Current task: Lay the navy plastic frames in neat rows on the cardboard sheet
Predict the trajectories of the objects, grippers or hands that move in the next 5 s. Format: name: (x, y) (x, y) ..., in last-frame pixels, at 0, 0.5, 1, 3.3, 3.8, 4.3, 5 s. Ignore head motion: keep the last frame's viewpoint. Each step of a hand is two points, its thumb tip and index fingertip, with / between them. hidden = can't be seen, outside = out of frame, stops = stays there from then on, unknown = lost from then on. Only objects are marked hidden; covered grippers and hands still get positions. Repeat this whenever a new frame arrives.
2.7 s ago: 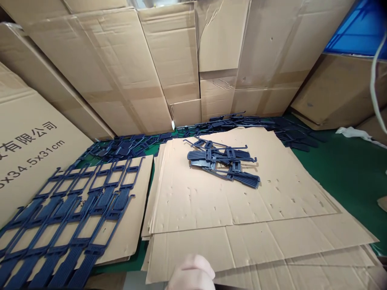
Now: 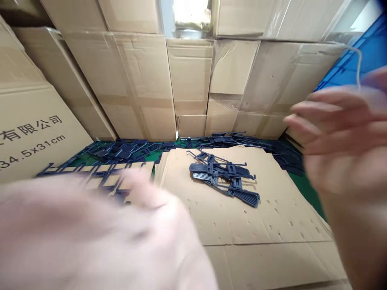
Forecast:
navy plastic frame: (231, 190) (231, 190) (231, 190) (231, 190) (231, 190) (233, 187) (235, 181)

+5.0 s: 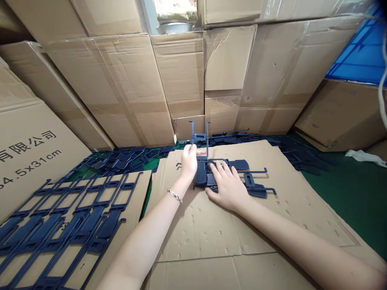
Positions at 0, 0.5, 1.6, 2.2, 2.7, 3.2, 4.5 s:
navy plastic frame: (200, 157) (197, 159) (180, 169) stops
navy plastic frame: hidden hidden hidden (253, 165) (230, 152) (196, 164) (196, 174)
navy plastic frame: hidden hidden hidden (259, 174) (233, 170) (233, 176) (231, 178)
navy plastic frame: (242, 188) (258, 185) (264, 182) (253, 179) stops
left hand: (195, 144)/(197, 150) (194, 151)/(187, 140) (199, 165)/(202, 157) (219, 170)/(224, 161) (210, 151)/(221, 157) (199, 147)/(195, 143) (207, 167)/(204, 156)
right hand: (208, 188)/(211, 167) (226, 171)/(239, 155) (232, 166)/(245, 162) (236, 154)/(246, 153) (239, 135)/(239, 148) (240, 145)/(230, 144) (243, 145)/(233, 146)

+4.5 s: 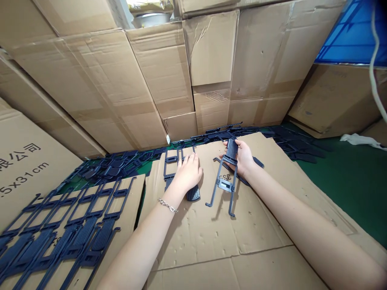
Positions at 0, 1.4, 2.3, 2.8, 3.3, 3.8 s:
navy plastic frame: (226, 176) hidden (213, 159) (209, 166) stops
navy plastic frame: (238, 173) (238, 173) (238, 173) (238, 173) (233, 169) (226, 168)
left hand: (201, 167)/(197, 155) (210, 167)/(208, 165) (214, 167)/(208, 174) (216, 172)/(216, 170) (220, 180)/(218, 168) (220, 180)/(218, 167)

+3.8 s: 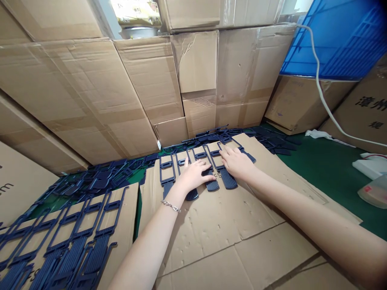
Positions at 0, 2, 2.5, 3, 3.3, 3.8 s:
navy plastic frame: hidden (277, 150) (283, 157) (310, 134) (272, 155) (258, 153)
right hand: (224, 158)/(221, 151) (283, 159)/(283, 152) (289, 162)/(290, 158) (325, 140)/(325, 129) (284, 163)/(285, 151) (263, 163)/(264, 157)

